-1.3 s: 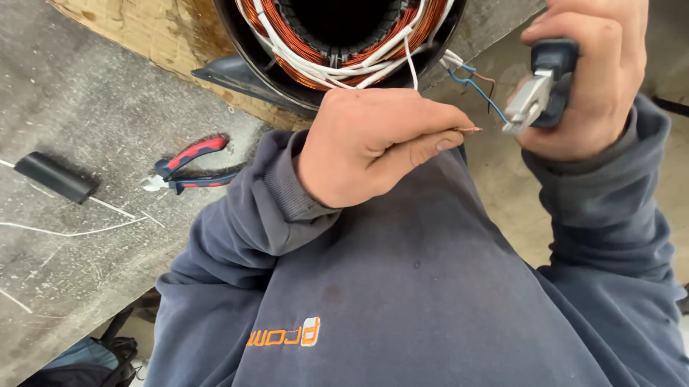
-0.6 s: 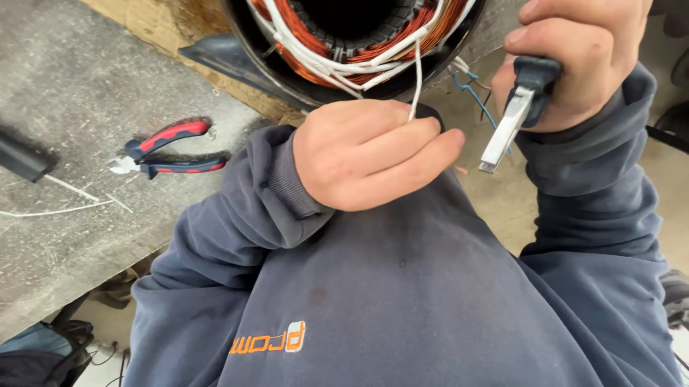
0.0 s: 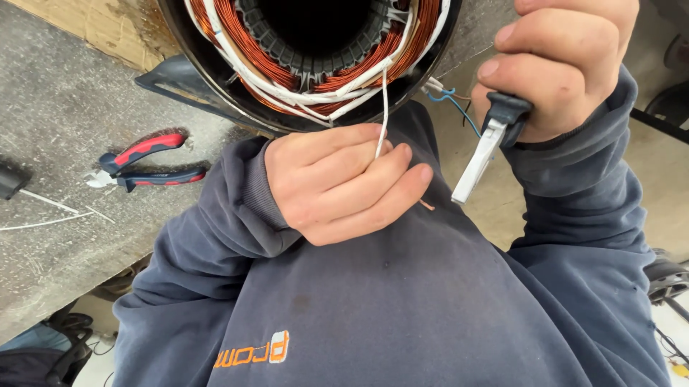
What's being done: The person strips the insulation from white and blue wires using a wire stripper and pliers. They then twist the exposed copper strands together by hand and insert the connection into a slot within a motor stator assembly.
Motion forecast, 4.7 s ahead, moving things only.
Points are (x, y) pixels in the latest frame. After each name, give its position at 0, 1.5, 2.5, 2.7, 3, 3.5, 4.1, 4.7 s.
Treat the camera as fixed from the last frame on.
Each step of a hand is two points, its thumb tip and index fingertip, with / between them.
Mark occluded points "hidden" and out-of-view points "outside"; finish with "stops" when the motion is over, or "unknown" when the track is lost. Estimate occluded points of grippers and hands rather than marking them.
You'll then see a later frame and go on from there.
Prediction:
wire stripper with red and blue handles: (495, 127) (454, 167) outside (534, 12) (516, 12) stops
white lead wire with stripped copper end: (382, 138) (390, 133) (380, 146) (380, 153) (381, 166) (381, 174) (380, 182) (372, 161)
left hand: (390, 161)/(423, 162) (402, 159)/(423, 136) (363, 173)/(391, 163) (360, 186)/(391, 172) (365, 187)/(396, 173) (373, 188)/(379, 168) (382, 199)/(376, 183) (368, 181)/(361, 172)
right hand: (477, 62)/(496, 62) (432, 164)/(439, 144) (504, 33)/outside (533, 55)/(550, 9) (464, 142)/(473, 121) (392, 148)/(380, 137) (387, 171)/(384, 166) (384, 176)/(409, 152)

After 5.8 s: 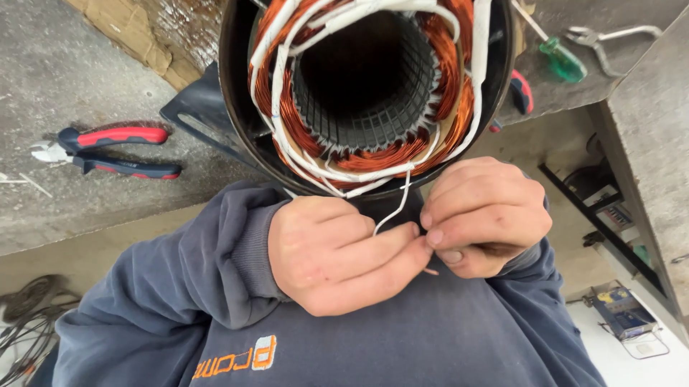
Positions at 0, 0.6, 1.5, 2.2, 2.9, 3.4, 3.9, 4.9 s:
white lead wire with stripped copper end: (392, 215) (397, 219) (421, 233) (420, 244) (433, 240) (386, 292) (400, 326) (369, 267)
left hand: (393, 245)/(420, 228) (410, 250)/(429, 250) (397, 277)/(418, 273) (393, 301)/(410, 291) (399, 291)/(428, 294) (344, 298)/(360, 304) (380, 313)/(388, 331) (331, 282)/(340, 265)
right hand: (439, 245)/(437, 229) (423, 271)/(434, 250) (390, 310)/(422, 297) (376, 321)/(409, 308) (401, 300)/(435, 302) (400, 306)/(443, 292) (420, 324)/(412, 240) (379, 256)/(377, 259)

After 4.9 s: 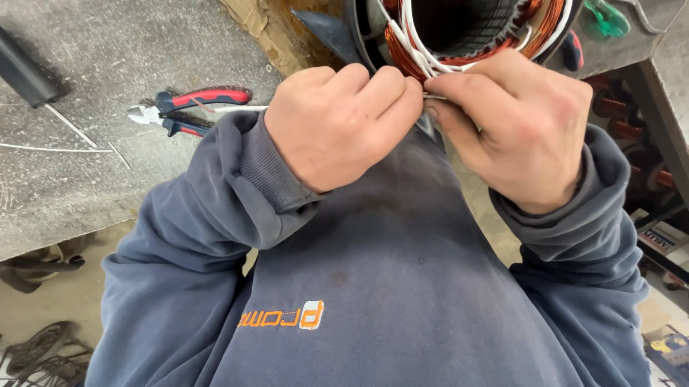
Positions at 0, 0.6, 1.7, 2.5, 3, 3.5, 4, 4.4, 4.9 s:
white lead wire with stripped copper end: (428, 96) (415, 106) (408, 135) (400, 144) (402, 142) (405, 146) (405, 141) (400, 139) (397, 139)
white insulating sleeve: (241, 109) (248, 118) (319, 152) (338, 162) (383, 145) (395, 148) (398, 139) (393, 141) (270, 112)
left hand: (393, 118)/(406, 82) (388, 112)/(395, 89) (302, 172)/(302, 134) (318, 180)/(335, 153) (376, 161)/(378, 140) (375, 154)/(387, 136) (367, 151)/(391, 137) (384, 152)/(385, 132) (364, 155)/(387, 131)
right hand: (435, 102)/(437, 80) (421, 95)/(422, 87) (444, 119)/(429, 116) (447, 136)/(423, 127) (429, 133)/(419, 129) (419, 136)/(415, 134) (412, 135)/(420, 130) stops

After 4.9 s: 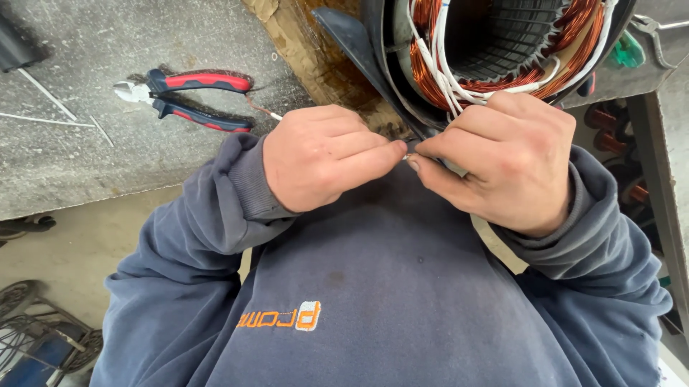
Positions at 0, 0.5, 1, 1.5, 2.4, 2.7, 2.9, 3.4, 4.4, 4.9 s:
white lead wire with stripped copper end: (407, 157) (405, 151) (406, 157) (409, 159) (468, 156) (477, 150) (471, 142) (474, 148) (481, 139) (481, 150)
white insulating sleeve: (278, 117) (398, 151) (272, 136) (279, 132) (407, 179) (439, 173) (444, 168) (450, 167) (456, 160) (445, 166)
left hand: (371, 169)/(398, 148) (390, 165)/(392, 145) (383, 164)/(385, 157) (390, 176)/(399, 159) (343, 196)/(364, 178) (370, 203)/(383, 196) (358, 205)/(364, 205) (361, 202)/(373, 199) (354, 198)/(366, 192) (377, 181)/(386, 170)
right hand: (418, 156)/(427, 151) (418, 156)/(422, 148) (415, 160)/(422, 149) (415, 159)/(421, 146) (430, 189)/(438, 186) (406, 199)/(403, 170) (409, 189)/(394, 190) (425, 182)/(398, 180) (491, 160)/(446, 139) (479, 165)/(451, 147)

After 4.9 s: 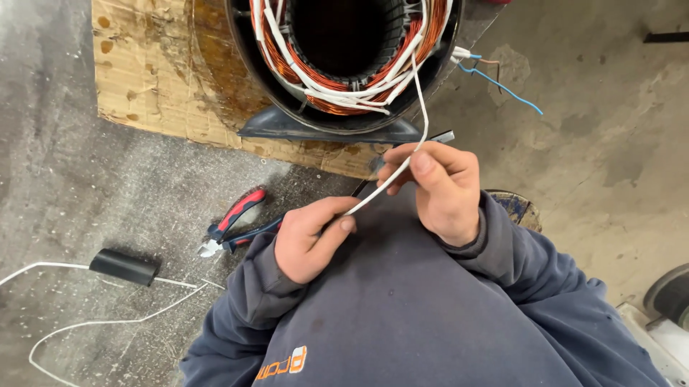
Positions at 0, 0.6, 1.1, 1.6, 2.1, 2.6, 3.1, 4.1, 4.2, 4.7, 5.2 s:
white lead wire with stripped copper end: (423, 138) (429, 137) (411, 147) (426, 140) (418, 134) (433, 130) (439, 132) (432, 135) (435, 136) (438, 137) (431, 136)
white insulating sleeve: (395, 175) (402, 173) (396, 179) (405, 176) (397, 170) (409, 167) (415, 168) (407, 170) stops
left hand: (351, 221)/(358, 206) (339, 214)/(357, 191) (344, 213)/(355, 197) (341, 229)/(343, 206) (340, 221)/(350, 208) (349, 220)/(353, 210) (354, 231)/(359, 212) (357, 225)/(370, 216) (357, 227)/(371, 217) (357, 230)/(372, 223) (355, 222)/(366, 217)
right hand: (422, 156)/(394, 154) (431, 153)/(400, 153) (390, 187)/(373, 182) (415, 171)/(390, 171) (398, 177)/(381, 162) (428, 158)/(407, 157) (438, 155)/(416, 156) (389, 188)/(374, 190) (394, 186)/(378, 190) (404, 181)/(383, 187) (420, 170)/(394, 161)

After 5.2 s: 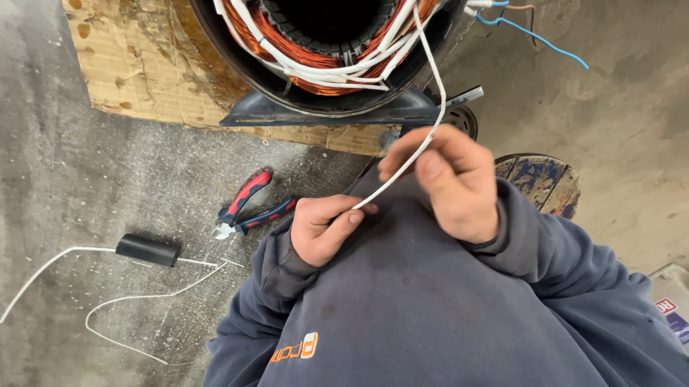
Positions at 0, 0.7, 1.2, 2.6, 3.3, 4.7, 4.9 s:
white lead wire with stripped copper end: (439, 118) (461, 118) (455, 118) (487, 115) (494, 108) (481, 112) (466, 118)
white insulating sleeve: (411, 159) (453, 137) (431, 161) (447, 147) (457, 147) (451, 147) (441, 160)
left hand: (360, 212)/(372, 207) (385, 217)/(395, 208) (382, 213)/(396, 208) (380, 208)/(393, 203) (385, 216)/(399, 208) (384, 210)/(395, 209) (378, 207)/(391, 204)
right hand: (425, 158)/(398, 148) (482, 126)/(445, 159) (444, 145)/(425, 147) (429, 161)/(406, 171) (489, 133)/(449, 149) (462, 148)/(423, 151) (449, 164)/(409, 144)

